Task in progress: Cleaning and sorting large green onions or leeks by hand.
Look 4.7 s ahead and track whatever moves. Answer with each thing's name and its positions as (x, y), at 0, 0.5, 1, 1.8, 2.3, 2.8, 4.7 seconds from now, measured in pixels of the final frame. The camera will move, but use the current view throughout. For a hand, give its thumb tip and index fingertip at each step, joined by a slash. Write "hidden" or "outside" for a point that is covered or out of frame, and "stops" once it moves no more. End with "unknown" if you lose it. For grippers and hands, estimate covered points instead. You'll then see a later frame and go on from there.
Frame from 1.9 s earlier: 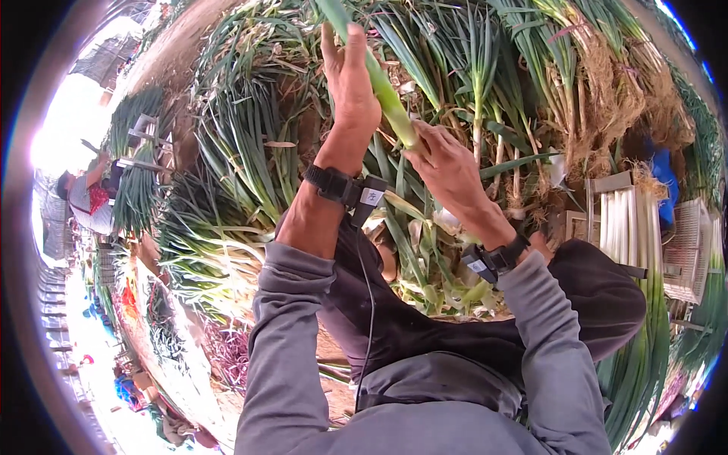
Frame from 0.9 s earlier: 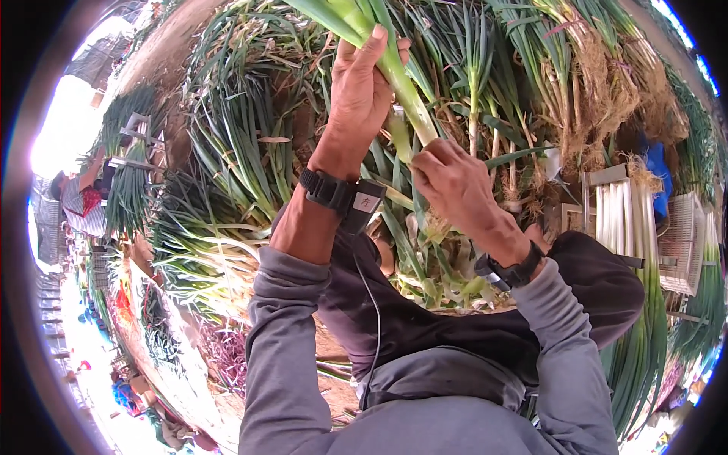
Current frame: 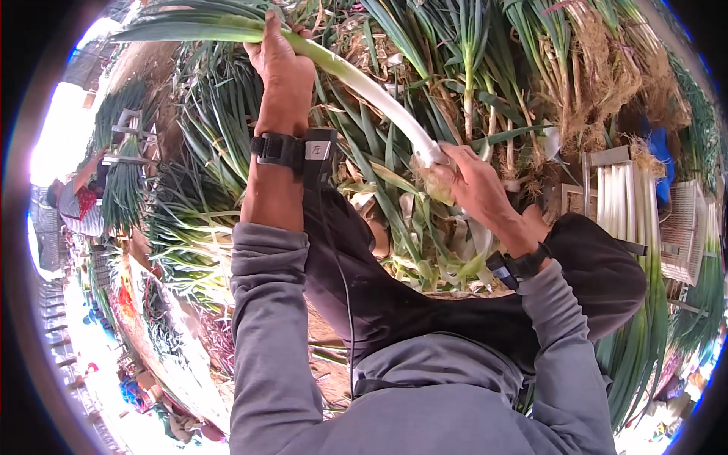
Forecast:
large green onion: (333, 65) (324, 83) (306, 75) (309, 75) (322, 68) (318, 70) (306, 59)
left hand: (274, 12)/(263, 16) (263, 42)/(280, 49) (224, 54)/(235, 58) (228, 57)/(234, 61) (243, 29)/(241, 41) (242, 41)/(254, 44) (234, 42)/(249, 43)
right hand: (442, 169)/(447, 145) (426, 189)/(438, 186) (465, 189)/(476, 165) (496, 236)/(486, 248) (433, 158)/(457, 124) (455, 214)/(459, 213) (525, 220)/(513, 225)

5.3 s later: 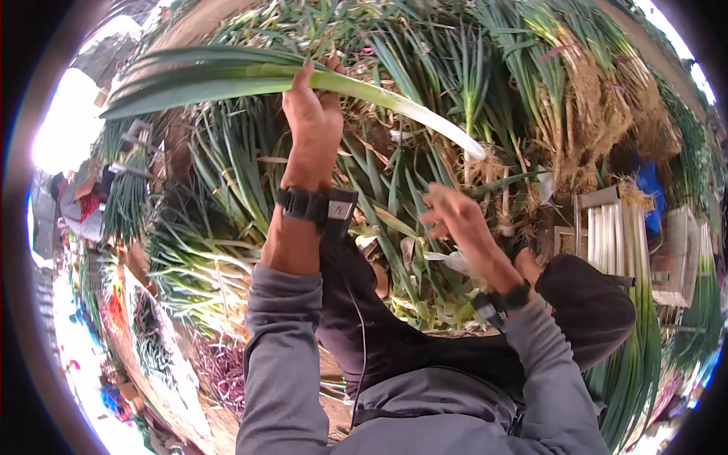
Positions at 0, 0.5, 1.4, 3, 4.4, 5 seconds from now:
large green onion: (345, 85) (394, 99) (401, 105) (717, 199) (638, 297) (645, 300)
left hand: (306, 61)/(309, 59) (341, 47)/(359, 53) (373, 52)/(372, 47) (471, 121)/(471, 122) (482, 207)/(483, 194) (467, 95)/(472, 92)
right hand: (434, 201)/(433, 187) (432, 157)/(437, 131) (423, 178)/(428, 165) (724, 195)/(725, 193) (621, 307)/(624, 306) (655, 262)/(657, 261)

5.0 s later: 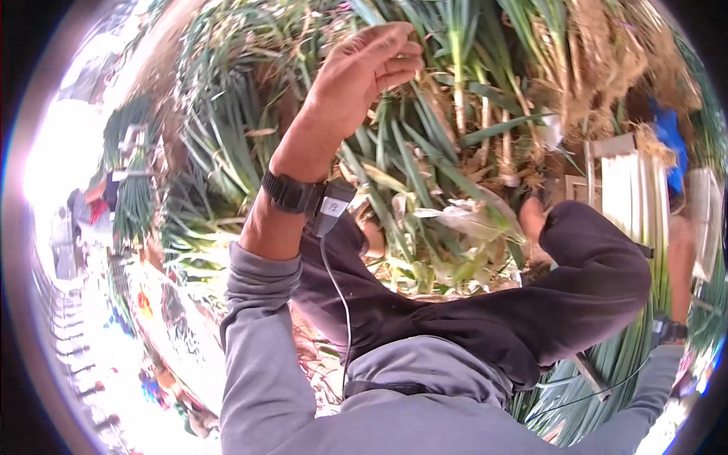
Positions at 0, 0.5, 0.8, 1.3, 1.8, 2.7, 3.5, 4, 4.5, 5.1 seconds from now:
large green onion: hidden hidden (254, 214) (258, 215) (309, 143) (316, 60) (304, 85) (303, 78) (315, 92) (293, 93)
left hand: (392, 38)/(408, 33) (157, 148)/(167, 136) (249, 221)/(255, 223) (293, 229)/(285, 233) (329, 159)/(333, 164) (258, 33)/(291, 17) (265, 43)/(268, 31) (266, 58)/(279, 46) (269, 63)/(299, 55) (231, 51)/(251, 44)
right hand: (670, 224)/(672, 222) (383, 169)/(381, 159) (371, 221)/(374, 218) (397, 197)/(399, 200) (330, 170)/(341, 171) (418, 210)/(416, 187) (371, 139)/(374, 131) (423, 149)/(424, 147) (345, 116)/(345, 98) (423, 199)/(427, 193)

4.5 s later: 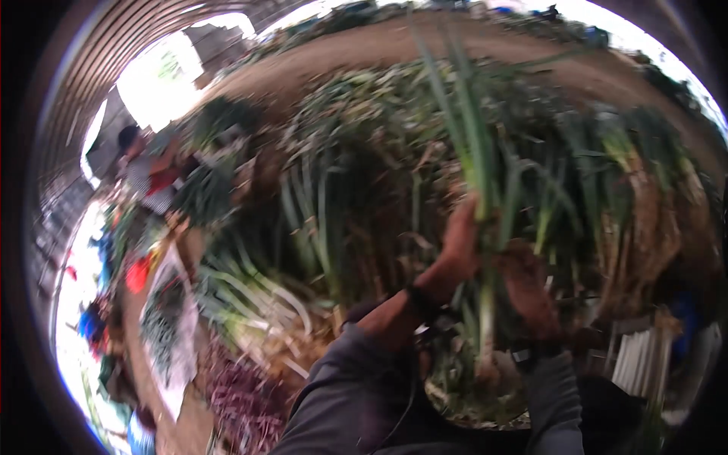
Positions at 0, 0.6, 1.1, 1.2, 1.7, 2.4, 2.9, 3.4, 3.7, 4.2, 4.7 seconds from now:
large green onion: (487, 233) (470, 224) (482, 236) (481, 237) (467, 225) (471, 225) (481, 232) (469, 229) (453, 225) (438, 217) (430, 221)
left hand: (472, 193)/(493, 201) (451, 162)/(467, 168) (462, 174)/(483, 175) (469, 176)/(485, 175) (467, 176)/(455, 170) (477, 185)/(475, 172) (485, 190)/(493, 177) (472, 180)/(465, 172) (454, 170)/(442, 162) (422, 157)/(411, 151) (392, 153)/(402, 163)
right hand: (500, 263)/(505, 250) (506, 341)/(510, 337) (490, 257)/(489, 248) (489, 251)/(490, 242) (485, 296)/(484, 291) (494, 362)/(495, 363) (488, 252)/(492, 240) (489, 276)/(498, 269) (497, 354)/(503, 345) (491, 329)/(501, 312) (475, 326)/(483, 319)

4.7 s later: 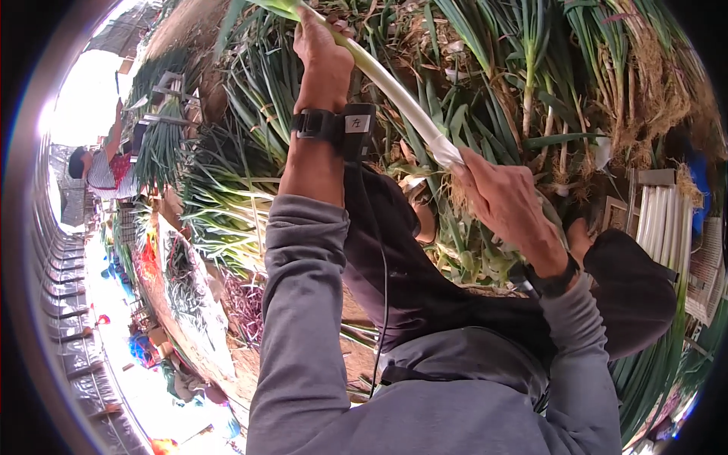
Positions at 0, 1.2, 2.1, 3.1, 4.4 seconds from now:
large green onion: (362, 59) (360, 41) outside (408, 42) (415, 53)
left hand: (296, 11)/(314, 17) (283, 23)/(314, 18) outside outside outside
right hand: (460, 172)/(467, 162) (482, 125)/(468, 116) (491, 114)/(494, 89) (465, 86)/(459, 72) (459, 90)/(461, 102)

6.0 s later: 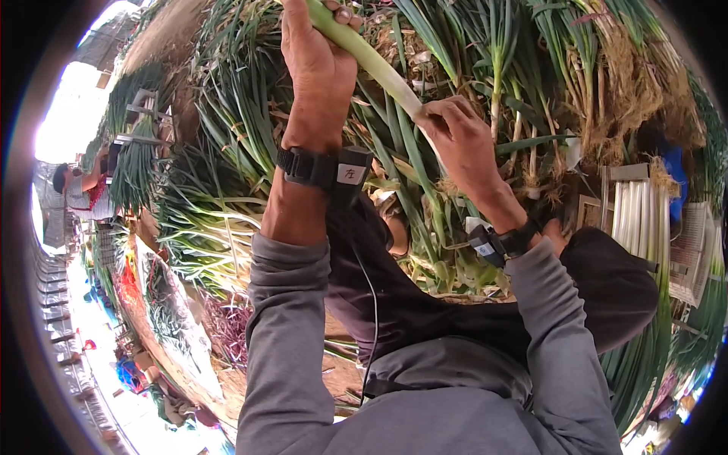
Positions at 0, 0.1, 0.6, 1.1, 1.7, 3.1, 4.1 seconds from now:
large green onion: (366, 57) (370, 57) (361, 59) (337, 58) (334, 63) (370, 58) (310, 46)
left hand: outside outside (274, 0)/outside (247, 2)/(281, 3) (222, 21)/outside (266, 5)/outside (246, 28)/(274, 22)
right hand: (422, 120)/(431, 110) (424, 118)/(434, 109) (446, 142)/(451, 136) (497, 147)/(495, 134) (452, 175)/(447, 170) (434, 203)/(428, 209) (472, 217)/(473, 212)

